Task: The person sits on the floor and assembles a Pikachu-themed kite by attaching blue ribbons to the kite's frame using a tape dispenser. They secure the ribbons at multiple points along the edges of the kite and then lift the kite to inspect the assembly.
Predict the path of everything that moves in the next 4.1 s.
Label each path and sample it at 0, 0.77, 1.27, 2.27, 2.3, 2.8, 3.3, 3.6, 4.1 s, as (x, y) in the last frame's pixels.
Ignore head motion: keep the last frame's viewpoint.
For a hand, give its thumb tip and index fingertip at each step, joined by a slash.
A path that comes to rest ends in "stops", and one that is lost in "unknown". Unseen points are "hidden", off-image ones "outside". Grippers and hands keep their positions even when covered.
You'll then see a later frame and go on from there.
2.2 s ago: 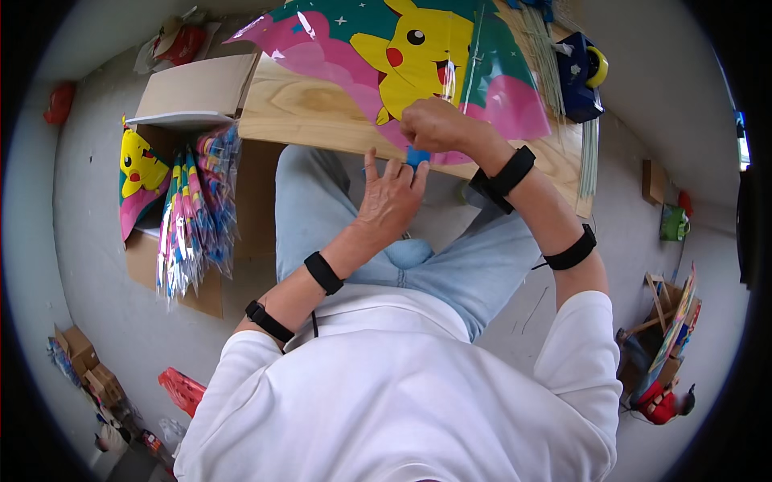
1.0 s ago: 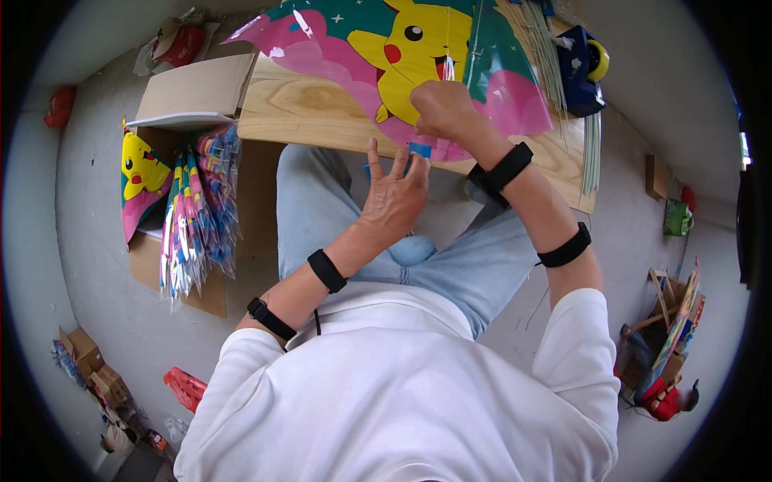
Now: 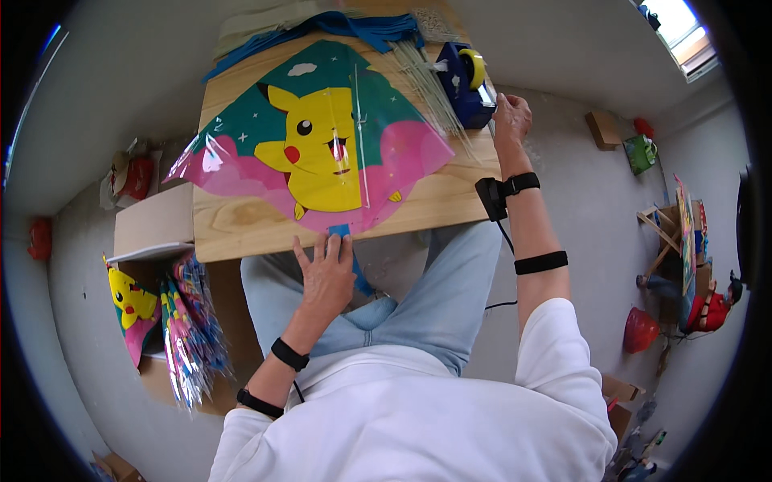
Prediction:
piece of clear tape: hidden hidden hidden (482, 109) (486, 108) (443, 135) (335, 218) stops
right hand: (490, 93)/(496, 98) (487, 107)/(485, 107) (498, 117)/(487, 122) (478, 118)/(480, 123) (480, 120)/(483, 124) (434, 124)/(436, 127) (347, 206)/(346, 207) stops

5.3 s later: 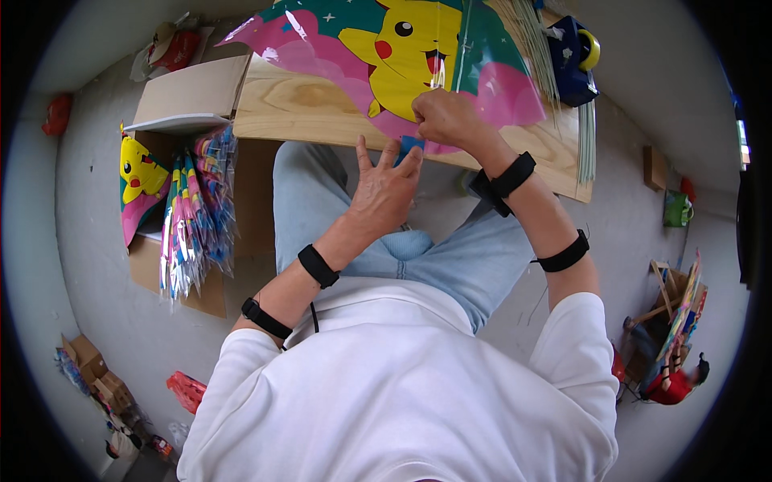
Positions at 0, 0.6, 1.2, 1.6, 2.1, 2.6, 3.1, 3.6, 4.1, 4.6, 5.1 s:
blue ribbon: (410, 147) (410, 144) (390, 178) (384, 177) (385, 180) (379, 190) stops
blue ribbon: hidden hidden hidden hidden hidden hidden hidden outside outside (451, 150) (458, 235)
left hand: (405, 196)/(417, 157) (404, 199)/(417, 158) (377, 140)/(378, 104) (375, 140)/(376, 103) (356, 146)/(358, 107) (352, 138)/(349, 101) (356, 151)/(349, 111) (358, 149)/(349, 110) (370, 131)/(356, 96) (421, 206)/(415, 196) (385, 251)/(394, 224)
right hand: (422, 131)/(427, 118) (448, 104)/(456, 96) (445, 126)/(449, 105) (463, 117)/(467, 110) (475, 127)/(482, 121) (521, 78)/(520, 75) (504, 7)/(504, 4) outside outside (469, 149)/(438, 151) (554, 159)/(546, 157)

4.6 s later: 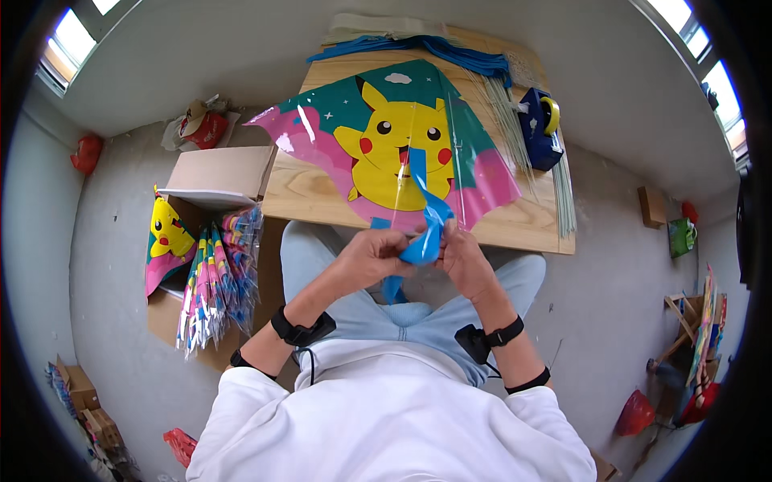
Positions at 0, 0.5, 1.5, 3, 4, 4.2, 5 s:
blue ribbon: (431, 223) (443, 292) (406, 244) (404, 258) stops
left hand: (409, 269)/(405, 262) (385, 313)/(392, 291) (414, 258)/(411, 253) (394, 260)/(405, 239) unknown
right hand: (443, 221)/(422, 226) (511, 215)/(505, 215) (421, 253)/(417, 252) (401, 265)/(402, 270) (402, 266)/(401, 271) (402, 266)/(401, 271) (411, 270)/(413, 271)

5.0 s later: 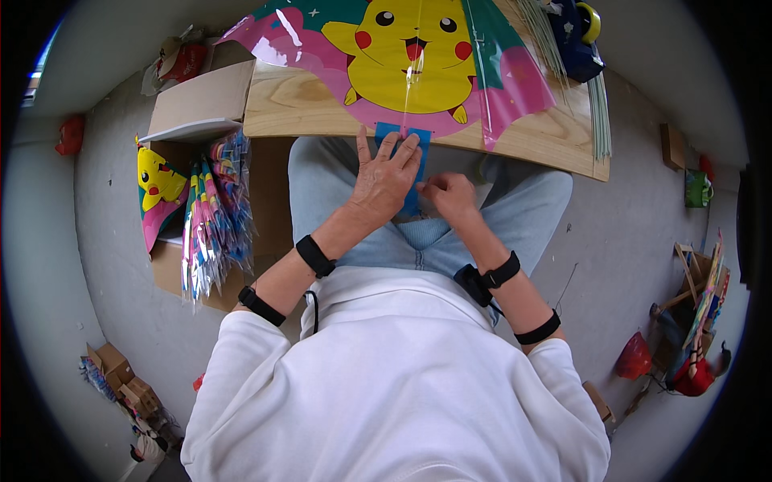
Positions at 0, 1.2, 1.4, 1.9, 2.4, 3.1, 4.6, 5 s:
blue ribbon: (417, 176) (416, 144) (416, 144) (418, 138) stops
piece of clear tape: hidden hidden hidden hidden hidden (585, 70) (568, 87) (422, 116)
right hand: (426, 183)/(428, 183) (425, 129)/(432, 125) (424, 130)/(432, 126) (479, 92)/(484, 87) (593, 48)/(590, 55) (590, 75)/(587, 75) (566, 72)/(565, 74) (434, 111)/(436, 105)

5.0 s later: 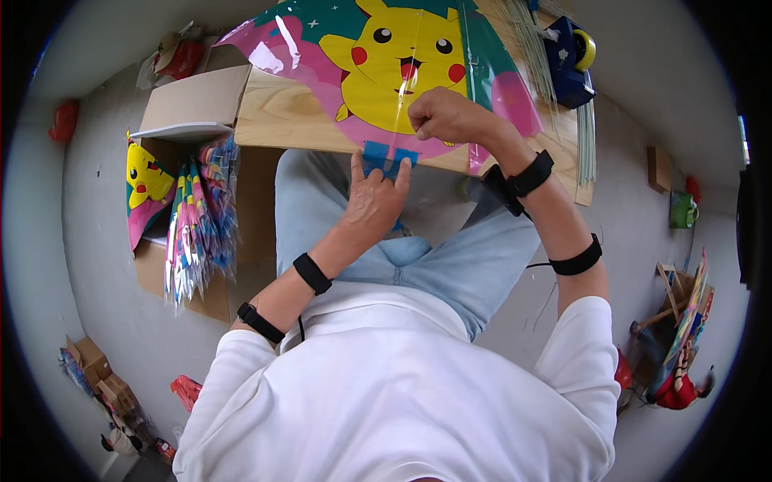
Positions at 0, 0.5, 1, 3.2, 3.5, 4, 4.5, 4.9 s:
piece of clear tape: (411, 137) (394, 148) (392, 145) (393, 144) (395, 145) (393, 148) hidden hidden
right hand: (423, 133)/(426, 127) (411, 142)/(408, 139) (414, 134)/(412, 129) (410, 126)/(408, 117) (406, 142)/(409, 129) (402, 147)/(411, 134) (401, 148)/(411, 136) (483, 97)/(493, 88)

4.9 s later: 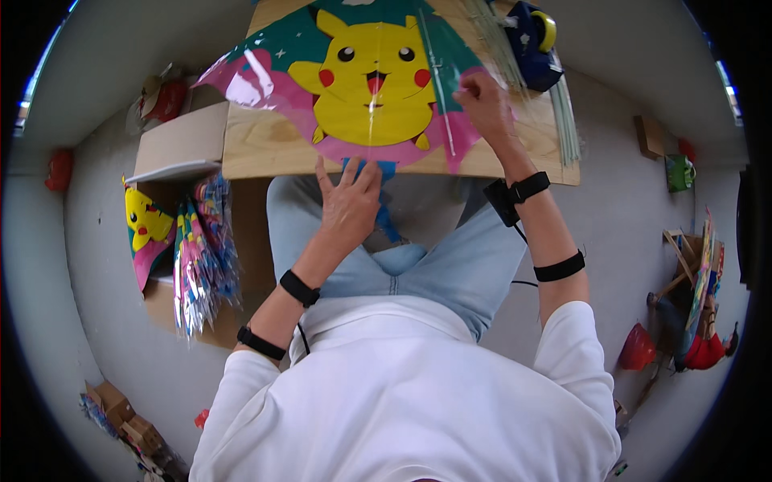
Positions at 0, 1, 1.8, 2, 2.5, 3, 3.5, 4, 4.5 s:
piece of clear tape: hidden hidden (545, 84) (546, 81) (549, 77) (527, 96) (393, 152) (384, 156) (383, 156)
right hand: (454, 96)/(463, 85) (559, 71)/(558, 71) (550, 83)/(548, 89) (545, 84)/(546, 89) (548, 81)/(547, 86) (523, 82)/(523, 85) (411, 154)/(409, 152) (403, 151)/(399, 151) (401, 151)/(397, 151)

